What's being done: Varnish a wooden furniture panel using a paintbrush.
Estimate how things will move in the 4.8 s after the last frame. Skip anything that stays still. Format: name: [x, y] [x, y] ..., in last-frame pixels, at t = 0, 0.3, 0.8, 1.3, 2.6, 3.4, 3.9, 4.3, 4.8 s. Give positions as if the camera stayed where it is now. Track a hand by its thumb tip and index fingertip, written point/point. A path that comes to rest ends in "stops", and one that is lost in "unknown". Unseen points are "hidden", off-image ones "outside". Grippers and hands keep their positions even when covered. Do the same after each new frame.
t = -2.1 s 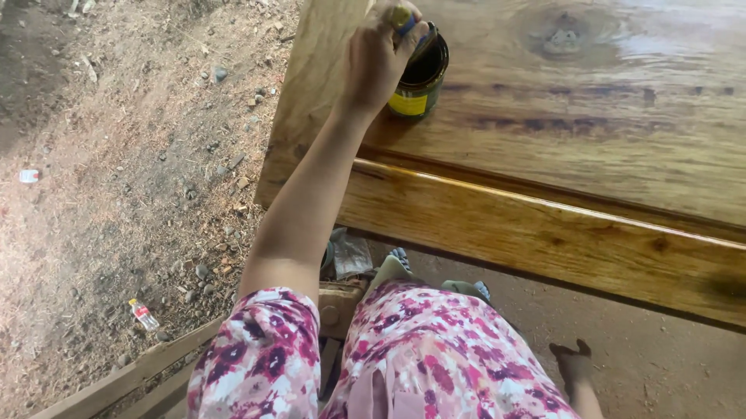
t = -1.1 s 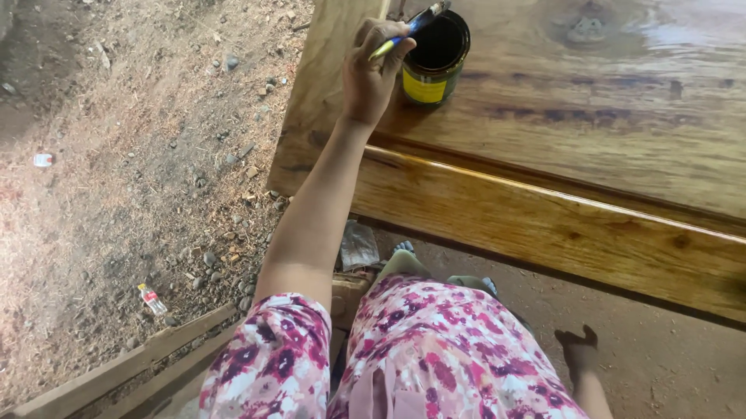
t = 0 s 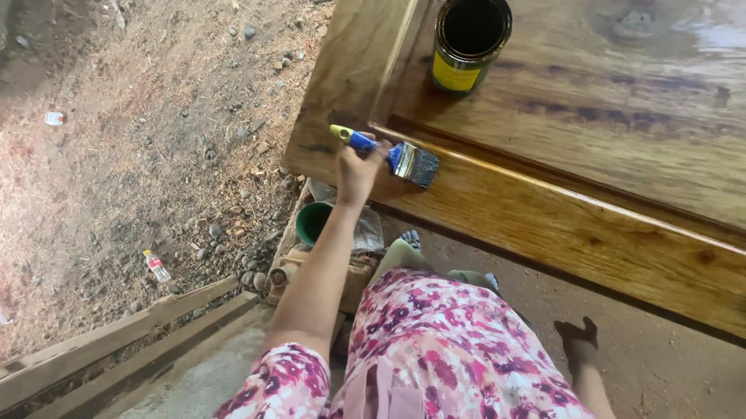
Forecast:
blue and yellow paintbrush: [389, 155] [379, 144] [284, 113] [296, 123] [311, 126] [264, 159] [339, 181] [296, 148] [402, 152]
left hand: [383, 142]/[380, 147] [382, 139]/[375, 139] [296, 109]/[287, 111] [302, 114]/[294, 116] [322, 123]/[317, 124] [275, 154]/[271, 156] [334, 179]/[335, 182] [305, 145]/[304, 147] [406, 151]/[401, 156]
right hand: [554, 321]/[584, 316] [551, 328]/[561, 323] [550, 326]/[581, 321] [552, 320]/[586, 316] [546, 333]/[567, 330] [549, 325]/[583, 320] [548, 325]/[580, 319] [544, 327]/[564, 321] [541, 334]/[569, 328]

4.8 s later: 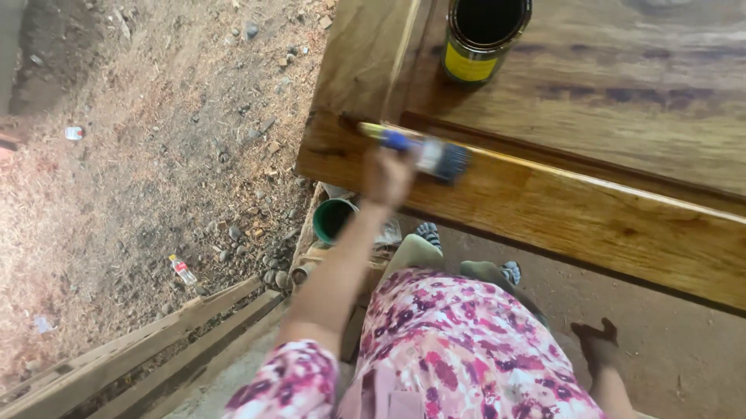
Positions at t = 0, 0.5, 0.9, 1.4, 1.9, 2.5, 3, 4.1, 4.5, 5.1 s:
blue and yellow paintbrush: [416, 149] [400, 139] [465, 158] [285, 99] [243, 109] [283, 127] [292, 105] [251, 165] [382, 174] [602, 224]
left hand: [421, 147]/[415, 153] [406, 135]/[400, 137] [468, 154]/[460, 148] [296, 93]/[288, 96] [250, 105]/[242, 106] [284, 120]/[276, 123] [299, 98]/[294, 103] [254, 161]/[248, 164] [386, 174]/[384, 183] [603, 231]/[597, 229]
right hand: [570, 323]/[599, 316] [568, 322]/[593, 318] [569, 322]/[581, 319] [572, 321]/[595, 318] [570, 323]/[598, 318] [570, 315]/[606, 309] [571, 316]/[604, 312] [579, 326]/[613, 322] [590, 336]/[625, 333] [612, 352]/[647, 347]

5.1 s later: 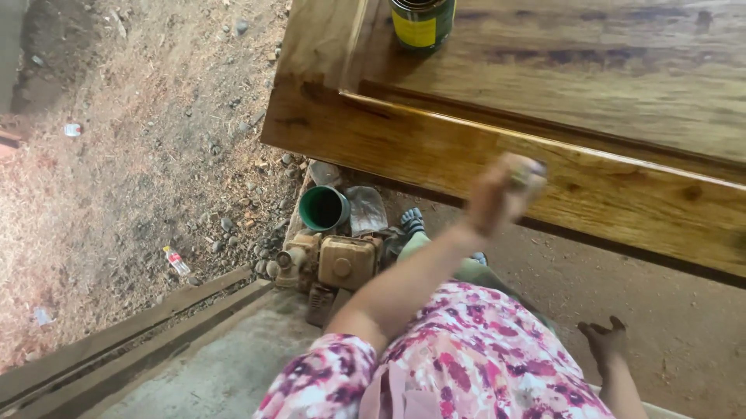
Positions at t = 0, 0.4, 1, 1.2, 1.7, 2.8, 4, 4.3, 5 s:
blue and yellow paintbrush: [528, 173] [294, 153] [529, 215] [399, 176] [532, 140] [333, 47] [333, 44] [333, 37] [345, 22]
left hand: [529, 180]/[524, 179] [308, 147]/[306, 152] [537, 227]/[536, 222] [404, 174]/[400, 176] [529, 132]/[531, 130] [335, 41]/[328, 37] [340, 47]/[330, 36] [342, 36]/[332, 29] [354, 35]/[339, 15]
right hand: [578, 322]/[614, 317] [584, 325]/[620, 319] [586, 328]/[618, 324] [588, 332]/[620, 330] [579, 336]/[609, 334] [535, 313]/[565, 311] [528, 305]/[563, 303] [532, 306]/[566, 304] [416, 127]/[421, 101]

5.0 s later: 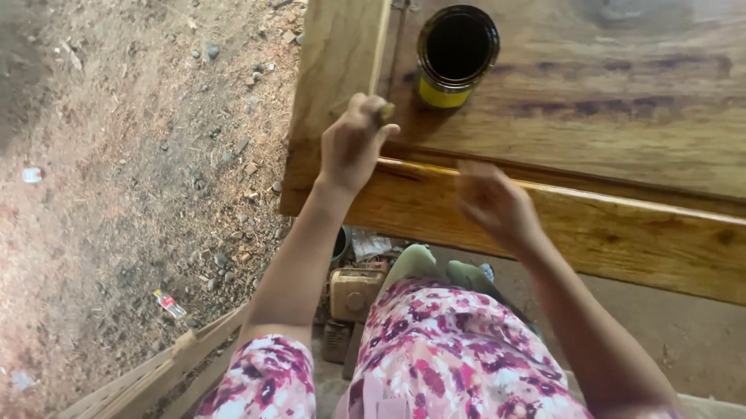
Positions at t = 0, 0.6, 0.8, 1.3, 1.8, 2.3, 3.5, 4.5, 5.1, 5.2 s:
blue and yellow paintbrush: [384, 113] [398, 130] [404, 130] [414, 121] [413, 129] [412, 146] [406, 113] [397, 144] [676, 182] [678, 181]
left hand: [392, 124]/[378, 108] [388, 142]/[373, 123] [311, 160]/[299, 148] [274, 224]/[274, 228] [302, 268]/[299, 268] [312, 291]/[307, 294] [321, 289]/[318, 291] [325, 290]/[321, 289] [316, 299]/[312, 298] [315, 296]/[312, 296]
right hand: [459, 206]/[463, 180] [383, 138]/[391, 124] [389, 133]/[400, 126] [399, 122]/[411, 117] [404, 126]/[414, 122] [408, 138]/[418, 135] [396, 128]/[396, 118] [393, 151]/[395, 142] [672, 185]/[679, 184] [666, 183]/[675, 184]

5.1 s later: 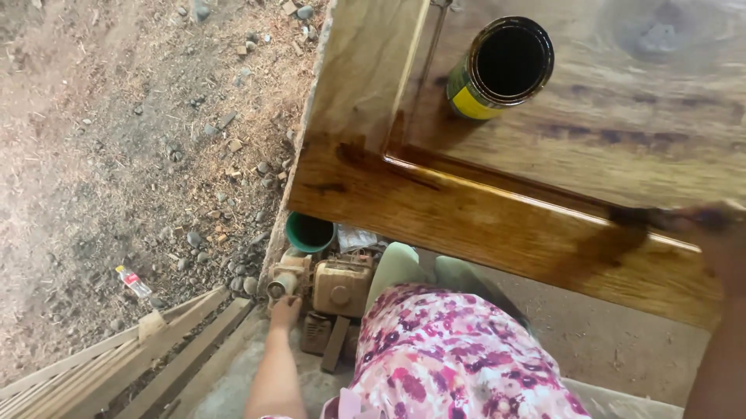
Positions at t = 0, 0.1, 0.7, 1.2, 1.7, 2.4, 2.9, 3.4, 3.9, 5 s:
blue and yellow paintbrush: [670, 216] [673, 216] [516, 180] [510, 209] [520, 242] [457, 230] [664, 316] [699, 322] [557, 245] outside
green and yellow varnish can: [500, 69] [500, 69] [500, 69] [500, 69] [500, 69] [500, 69] [500, 69] [488, 66] [480, 67] outside
left hand: [302, 294]/[297, 293] [302, 291]/[298, 291] [239, 270]/[246, 276] [210, 231]/[216, 232] [253, 263]/[253, 266] [225, 201]/[210, 199] [455, 133]/[415, 57] [482, 120]/[450, 28] [481, 110]/[453, 42] [740, 284]/[708, 212]
right hand: [667, 218]/[673, 219] [662, 216]/[671, 219] [522, 175]/[522, 175] [507, 209]/[523, 203] [511, 238]/[521, 241] [458, 232]/[467, 228] [654, 306]/[664, 314] [710, 321]/[714, 327] [549, 256]/[554, 248] outside

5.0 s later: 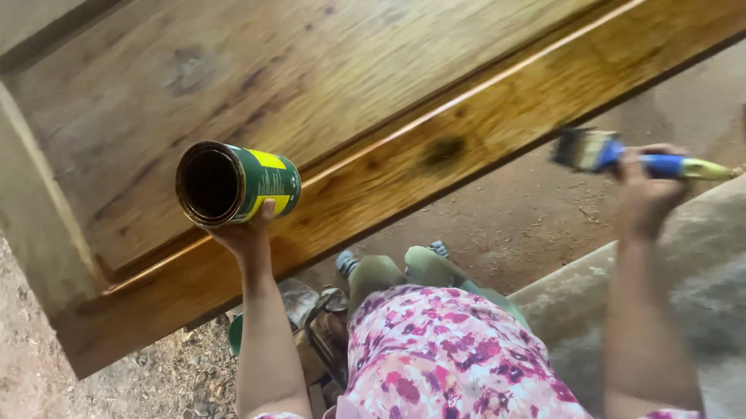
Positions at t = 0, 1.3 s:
blue and yellow paintbrush: [632, 159] outside
green and yellow varnish can: [238, 185] outside
left hand: [269, 200]/[200, 180] outside
right hand: [631, 155]/[650, 154] outside

